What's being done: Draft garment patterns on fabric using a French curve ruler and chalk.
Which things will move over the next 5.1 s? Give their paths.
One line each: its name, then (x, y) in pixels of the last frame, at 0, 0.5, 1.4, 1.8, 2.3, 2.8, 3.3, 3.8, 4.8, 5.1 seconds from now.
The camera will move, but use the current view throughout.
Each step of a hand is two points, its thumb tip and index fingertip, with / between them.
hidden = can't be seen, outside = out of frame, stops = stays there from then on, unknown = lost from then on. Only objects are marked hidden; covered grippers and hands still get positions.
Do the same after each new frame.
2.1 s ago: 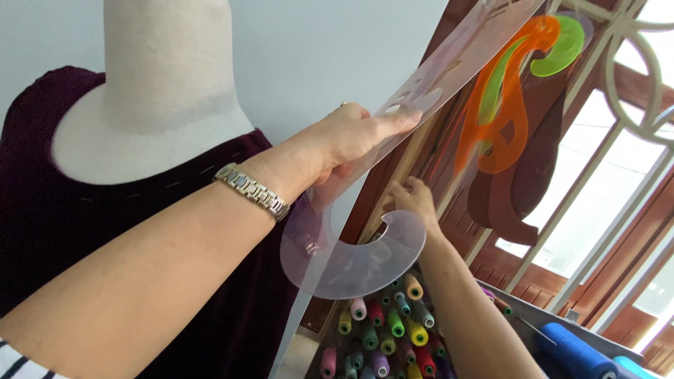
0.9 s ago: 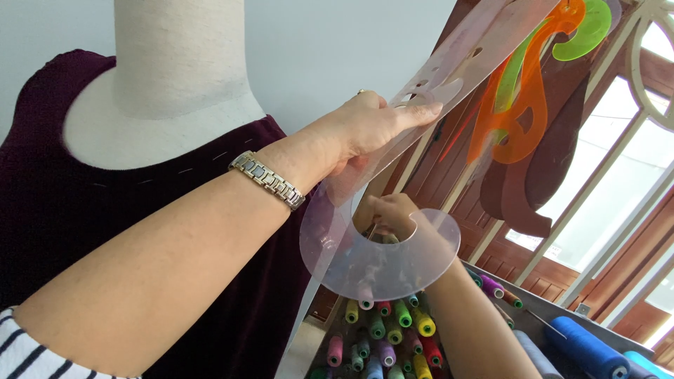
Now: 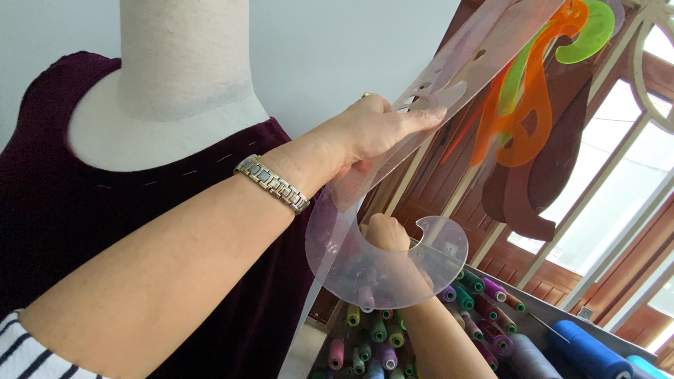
bunch of clear French curve rulers: (392, 154) (399, 153) (395, 159) (398, 122) (391, 128) (439, 160) (440, 139) (454, 121) (434, 101) (400, 126)
long yellowish hip curve ruler: (375, 194) (380, 195) (376, 202) (399, 182) (431, 188) (466, 188) (482, 184) (483, 190) (497, 169) (510, 180)
left hand: (445, 116)/(392, 114) (452, 123)/(397, 119) (445, 119)/(391, 117) (434, 83)/(381, 111) (420, 84)/(402, 117) (434, 108)/(431, 122) (435, 68)/(450, 74) (454, 39)/(463, 49) (433, 1)/(453, 17) (415, 29)/(428, 46)
right hand: (367, 230)/(375, 232) (359, 225)/(365, 232) (363, 236)/(366, 239) (379, 257)/(373, 240) (400, 234)/(394, 201) (454, 186)/(472, 147) (471, 163)/(472, 126) (469, 155)/(473, 136) (502, 109)/(499, 93) (511, 96)/(511, 73)

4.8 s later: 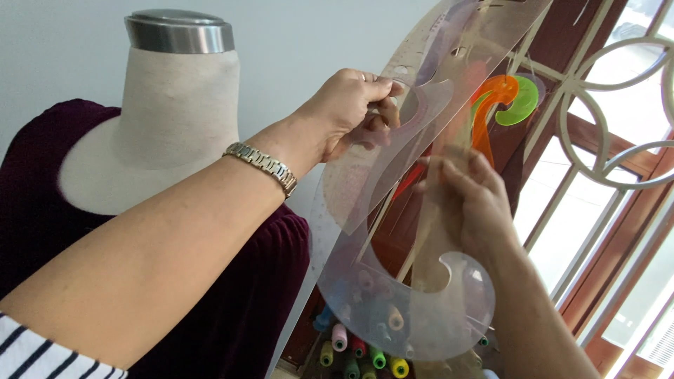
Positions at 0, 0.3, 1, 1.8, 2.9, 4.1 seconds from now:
bunch of clear French curve rulers: (390, 158) (362, 178) (338, 180) (352, 189) (398, 192) (449, 182)
long yellowish hip curve ruler: (442, 216) (454, 225) (490, 229) (501, 214) (506, 234) (511, 233)
left hand: (386, 84)/(402, 96) (372, 104)/(382, 116) (353, 108)/(366, 116) (362, 119)/(377, 129) (392, 135)/(402, 144) (433, 150)/(418, 147)
right hand: (443, 167)/(442, 154) (450, 157)/(450, 138) (487, 146)/(491, 140) (505, 109)/(509, 107) (501, 197)/(495, 200) (504, 196)/(497, 195)

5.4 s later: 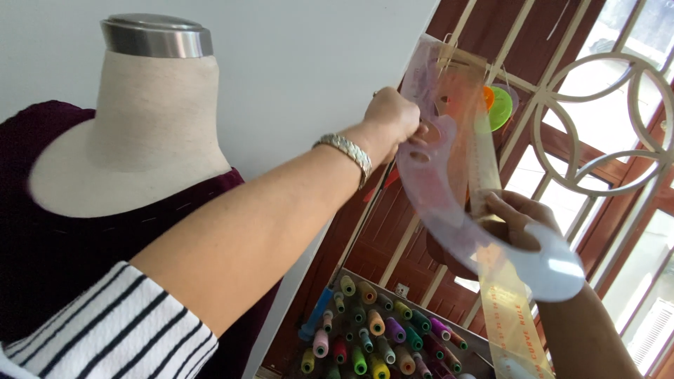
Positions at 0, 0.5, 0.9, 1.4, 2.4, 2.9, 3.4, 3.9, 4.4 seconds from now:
bunch of clear French curve rulers: (432, 163) (420, 174) (422, 168) (450, 121) (456, 158) (412, 188) (430, 164) (420, 123) (436, 35)
long yellowish hip curve ruler: (493, 237) (492, 232) (492, 231) (500, 238) (505, 247) stops
left hand: (411, 120)/(415, 120) (402, 122)/(398, 114) (399, 118)/(404, 114) (412, 72)/(422, 92) (427, 127)/(431, 131) (400, 147)/(416, 154) (437, 117)/(437, 118) (427, 80)/(436, 83) (431, 12)/(428, 45)
right hand: (490, 200)/(483, 197) (488, 198)/(478, 198) (490, 197)/(481, 196) (496, 197)/(485, 202) (506, 227)/(496, 209) (500, 218)/(488, 217) (493, 218)/(486, 216) (499, 221)/(491, 226) (503, 220)/(490, 219)

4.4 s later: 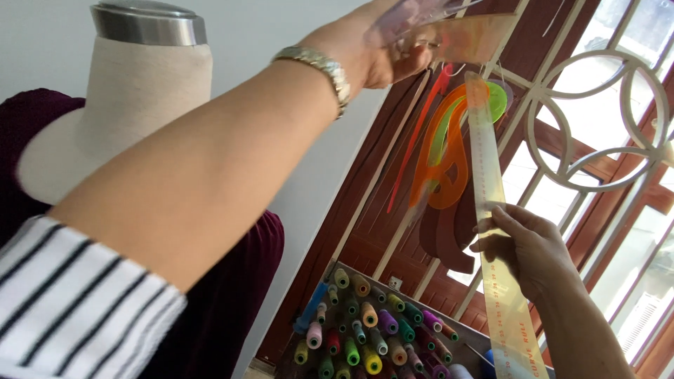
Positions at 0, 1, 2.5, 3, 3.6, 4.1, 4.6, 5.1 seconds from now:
bunch of clear French curve rulers: (432, 26) (389, 171) (447, 138) (453, 139) (443, 129) (365, 210) (353, 227) hidden
long yellowish hip curve ruler: (495, 237) (486, 238) (482, 245) (490, 247) (495, 249) (503, 264) (526, 313) outside
left hand: (427, 2)/(424, 36) (388, 129)/(399, 126) (416, 120)/(436, 122) (419, 121)/(434, 120) (407, 122)/(417, 114) (359, 192)/(354, 172) (501, 360)/(476, 328) outside
right hand: (495, 213)/(483, 212) (485, 215)/(472, 214) (479, 218)/(468, 219) (486, 221)/(476, 221) (492, 223)/(480, 221) (500, 232)/(485, 227) (531, 273)/(518, 267) outside

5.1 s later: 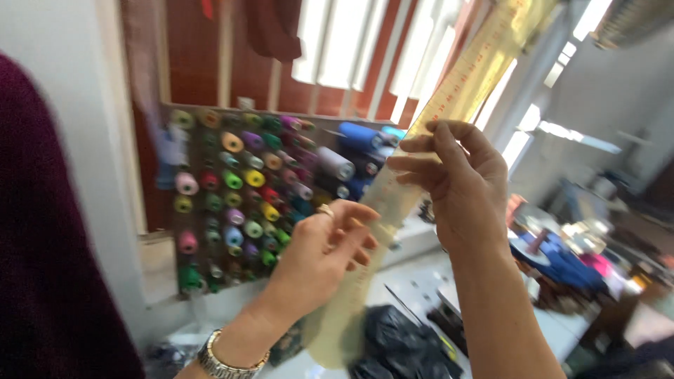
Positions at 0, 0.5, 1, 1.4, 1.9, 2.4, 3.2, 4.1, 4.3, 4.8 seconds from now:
long yellowish hip curve ruler: (427, 153) (638, 280) outside outside outside outside hidden outside outside outside
left hand: (368, 229)/(378, 225) (461, 286)/(467, 267) outside outside outside outside outside outside outside outside
right hand: (439, 129)/(429, 135) (655, 292)/(630, 283) outside outside unknown

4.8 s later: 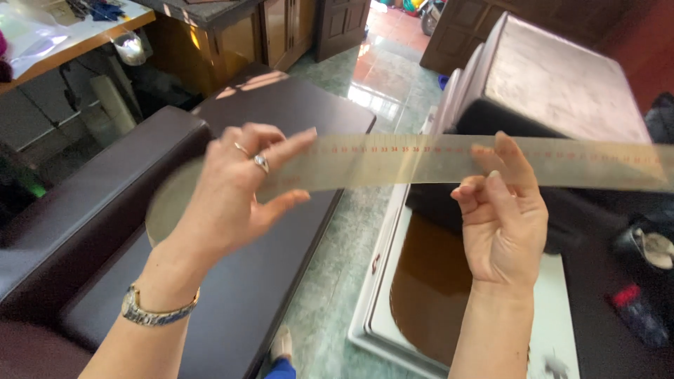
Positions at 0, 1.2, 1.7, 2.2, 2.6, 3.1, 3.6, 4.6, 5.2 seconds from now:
long yellowish hip curve ruler: (421, 159) outside outside outside outside outside outside outside outside
left hand: (304, 200)/(312, 139) (404, 18)/outside outside outside outside outside outside outside outside
right hand: (492, 179)/(503, 144) outside outside outside outside outside outside outside outside

